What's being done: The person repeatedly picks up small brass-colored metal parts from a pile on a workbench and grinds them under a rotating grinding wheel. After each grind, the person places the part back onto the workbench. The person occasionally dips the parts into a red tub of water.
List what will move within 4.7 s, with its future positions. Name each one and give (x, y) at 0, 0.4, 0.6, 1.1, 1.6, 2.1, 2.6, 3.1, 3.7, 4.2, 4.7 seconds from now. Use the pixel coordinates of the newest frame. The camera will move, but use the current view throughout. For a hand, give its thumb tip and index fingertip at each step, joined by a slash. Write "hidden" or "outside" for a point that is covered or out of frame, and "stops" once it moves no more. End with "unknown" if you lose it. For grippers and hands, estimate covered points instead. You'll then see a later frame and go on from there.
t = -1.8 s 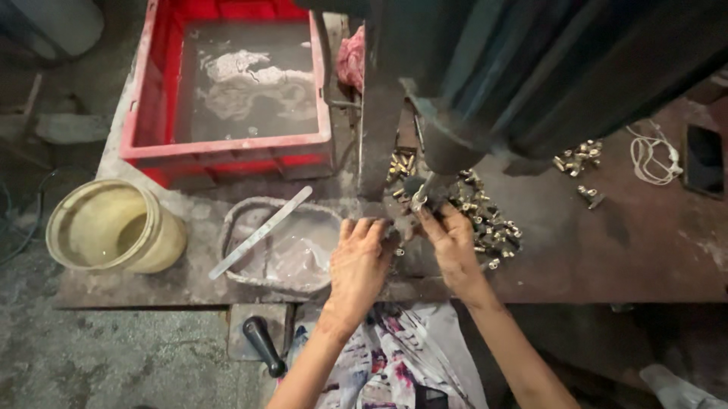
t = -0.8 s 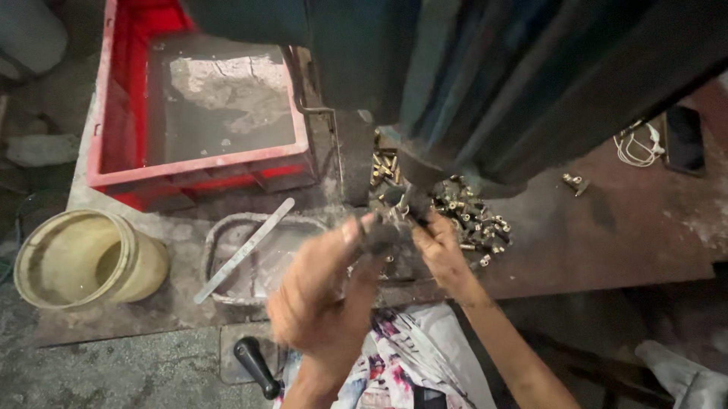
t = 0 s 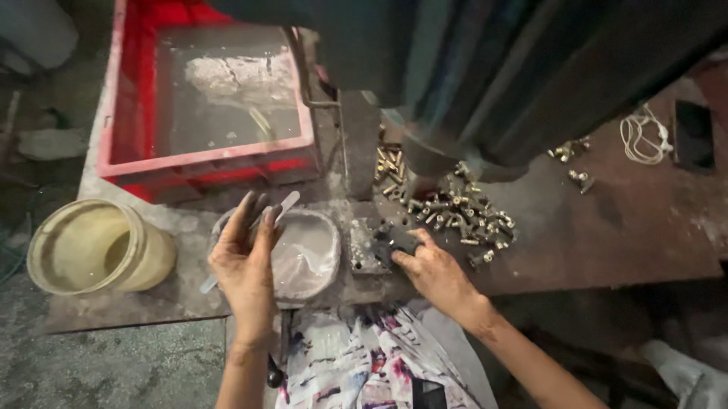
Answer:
black holder block: (396, 244) (410, 212) (409, 202) (405, 213) (407, 194) (405, 192) (406, 194) (408, 193) (413, 196) (407, 199) (401, 203)
brass valve body: (396, 226) (401, 211) (402, 202) (387, 209) (392, 201) (392, 200) (396, 197) (401, 198) (405, 199) (396, 201) (391, 206)
brass valve body: hidden hidden hidden hidden (438, 265) (391, 236) hidden hidden (386, 321) (385, 252) (381, 249)
left hand: (289, 237)/(281, 217) (398, 234)/(394, 210) (382, 228)/(378, 203) (473, 257)/(475, 245) (415, 281)/(419, 252) (386, 263)/(392, 237) (381, 281)/(386, 257) (383, 310)/(394, 293) (382, 335)/(384, 319) (383, 286)/(393, 264) (463, 260)/(468, 244)
right hand: (410, 270)/(400, 254) (404, 229)/(397, 215) (402, 218)/(396, 207) (395, 210)/(392, 206) (404, 214)/(392, 209) (409, 213)/(391, 206) (408, 211)/(391, 207) (410, 210)/(393, 204) (412, 211)/(395, 206) (403, 216)/(387, 207) (404, 218)/(389, 208)

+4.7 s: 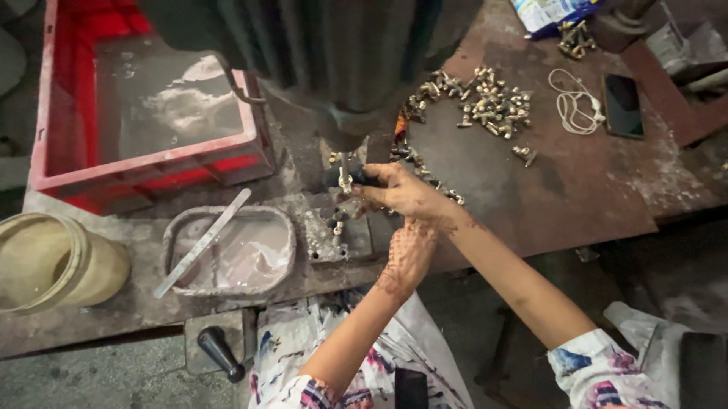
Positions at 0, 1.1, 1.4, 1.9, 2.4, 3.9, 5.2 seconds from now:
black holder block: (353, 177) (354, 172) (348, 175) (350, 178) (362, 184) (368, 189) (355, 171)
brass valve body: (338, 227) (338, 227) (338, 227) (338, 227) (338, 227) (356, 182) (346, 177)
small brass plug: hidden (279, 247) (328, 249) (322, 239) (316, 227) hidden hidden
left hand: (426, 236)/(430, 221) (272, 260)/(275, 250) (326, 263)/(322, 255) (329, 236)/(326, 224) (322, 231)/(309, 207) (349, 194)/(343, 172) (379, 254)/(384, 232)
right hand: (356, 190)/(343, 183) (351, 190)/(344, 184) (349, 191)/(342, 186) (354, 193)/(346, 186) (359, 199)/(352, 193) (363, 201)/(357, 191) (356, 185)/(343, 183)

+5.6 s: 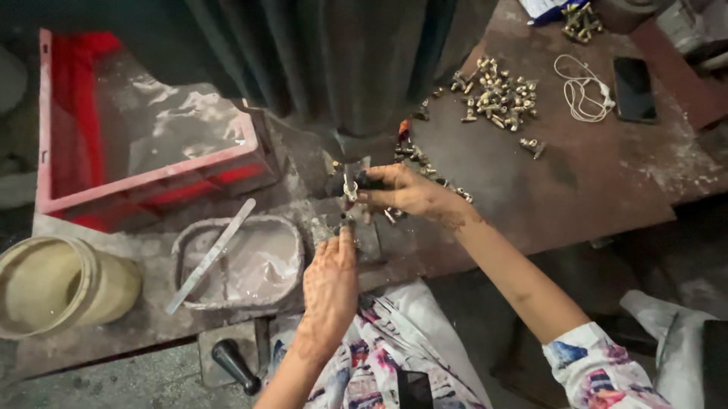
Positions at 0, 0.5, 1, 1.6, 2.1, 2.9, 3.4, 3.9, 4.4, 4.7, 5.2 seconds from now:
black holder block: (357, 182) (359, 187) (358, 186) (354, 193) (356, 194) (360, 191) (370, 215) (366, 271) (370, 211) (377, 198) (371, 190)
brass valve body: (350, 187) (350, 192) (351, 192) (350, 199) (353, 199) (351, 193) (351, 213) hidden hidden hidden hidden
brass valve body: (345, 225) (345, 244) (345, 244) (345, 244) (345, 244) (345, 244) (345, 244) (345, 244) (352, 208) (357, 198) (357, 190)
left hand: (345, 268)/(348, 233) (401, 249)/(400, 231) (275, 280)/(280, 269) (319, 283)/(317, 274) (336, 268)/(329, 252) (327, 270)/(316, 250) (328, 235)/(329, 201) (314, 278)/(319, 266) (350, 236)/(342, 209) (352, 214)/(342, 184) (350, 213)/(345, 188)
right hand: (362, 202)/(348, 198) (358, 203)/(348, 194) (354, 205)/(347, 199) (356, 208)/(347, 197) (357, 207)/(350, 200) (357, 209)/(347, 204) (368, 228)/(359, 214) (389, 281)/(370, 266) (372, 229)/(366, 215) (368, 206)/(366, 197) (363, 208)/(357, 196)

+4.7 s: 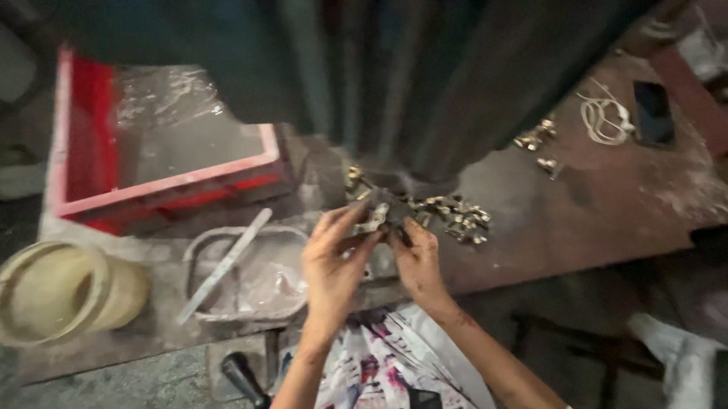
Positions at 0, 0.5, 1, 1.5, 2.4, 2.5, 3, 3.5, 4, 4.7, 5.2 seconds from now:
black holder block: (392, 214) (387, 205) (366, 217) (380, 205) (377, 198) (372, 202) (381, 200) (374, 199) (368, 204) (382, 201) (382, 205)
brass valve body: (378, 216) (380, 208) (357, 213) (373, 209) (377, 209) (370, 213) (369, 215) (353, 214) (351, 216) (371, 218) (370, 218)
brass valve body: hidden hidden hidden (447, 334) (362, 243) (360, 247) (352, 270) stops
small brass plug: hidden hidden hidden hidden hidden hidden hidden (294, 283) (338, 279) (339, 271) (341, 266)
left hand: (373, 234)/(364, 202) (369, 231)/(365, 205) (429, 241)/(443, 222) (421, 307)/(432, 301) (360, 269)/(364, 249) (375, 264)/(380, 249) (360, 318)/(369, 297) (286, 289)/(290, 278) (338, 293)/(334, 283) (359, 247)/(349, 228) (347, 271)/(338, 260)
right hand: (383, 221)/(380, 212) (380, 224)/(372, 211) (363, 225)/(378, 209) (375, 217)/(361, 209) (379, 218)/(363, 210) (376, 219)/(361, 211) (379, 222)/(370, 208) (375, 218)/(366, 210) (370, 220)/(362, 208) (383, 219)/(378, 215) (385, 223)/(375, 211)

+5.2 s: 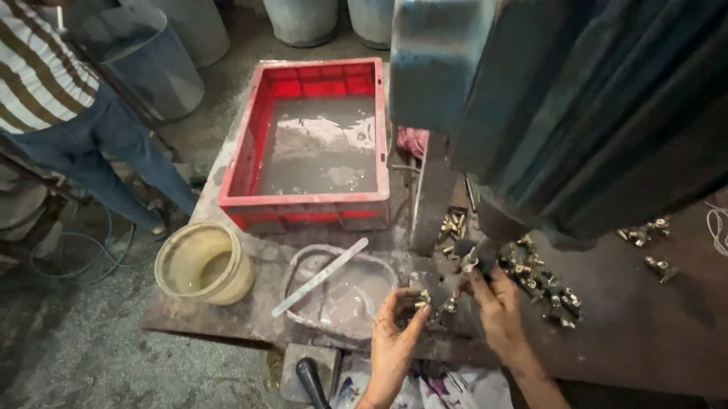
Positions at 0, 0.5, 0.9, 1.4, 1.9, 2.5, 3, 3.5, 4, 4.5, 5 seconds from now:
black holder block: (474, 256) (475, 254) (475, 255) (461, 302) (454, 308) (480, 262) (459, 262) (478, 248) (477, 242) (477, 247) (478, 254)
brass valve body: (469, 262) (469, 259) (468, 261) (455, 302) hidden hidden hidden hidden hidden hidden hidden
brass valve body: (449, 306) (449, 306) (449, 306) (449, 306) (464, 284) (482, 259) (458, 256) (480, 251) (483, 251) (485, 256) (476, 259)
brass valve body: hidden hidden hidden hidden hidden hidden hidden (499, 333) (475, 300) (440, 303) (440, 303)
left hand: (428, 307)/(420, 295) (424, 316)/(414, 294) (420, 320)/(411, 298) (439, 285)/(464, 257) (381, 305)/(386, 292) (466, 276)/(468, 252) (518, 295)/(532, 273) (500, 338)/(499, 332) (470, 325)/(481, 304) (487, 331)/(489, 316) (372, 317)/(377, 306)
right hand: (474, 273)/(466, 260) (472, 272)/(464, 268) (468, 269)/(459, 260) (464, 295)/(461, 281) (460, 336)/(452, 317) (469, 276)/(465, 261) (454, 266)/(462, 256) (472, 262)/(460, 253) (475, 260)/(461, 251) (474, 265)/(458, 256) (474, 273)/(465, 266)

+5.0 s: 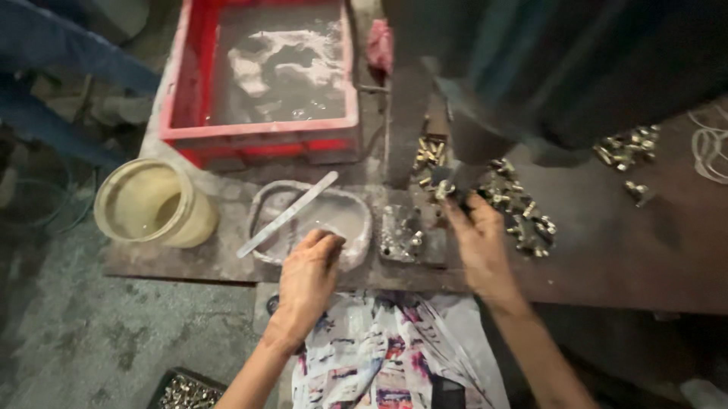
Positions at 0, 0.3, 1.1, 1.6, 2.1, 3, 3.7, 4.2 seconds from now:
black holder block: (449, 185) (448, 185) (439, 185) (444, 194) (444, 189) (428, 266) (438, 203) (438, 192)
brass valve body: (416, 240) (416, 240) (416, 240) (416, 240) (416, 240) (416, 240) (427, 195) (425, 189)
small brass plug: hidden (352, 251) hidden hidden (378, 254) hidden hidden hidden
left hand: (340, 259)/(344, 247) (347, 251)/(349, 243) (392, 265)/(389, 253) (408, 228)/(406, 213) (381, 261)/(376, 241) (405, 270)/(412, 256) (419, 220)/(418, 193) (469, 268)/(475, 252)
right hand: (445, 206)/(436, 200) (444, 203)/(432, 194) (437, 200)/(429, 188) (439, 204)/(431, 196) (438, 203)/(428, 197) (432, 284)/(431, 265) (430, 218)/(426, 205) (434, 197)/(426, 194)

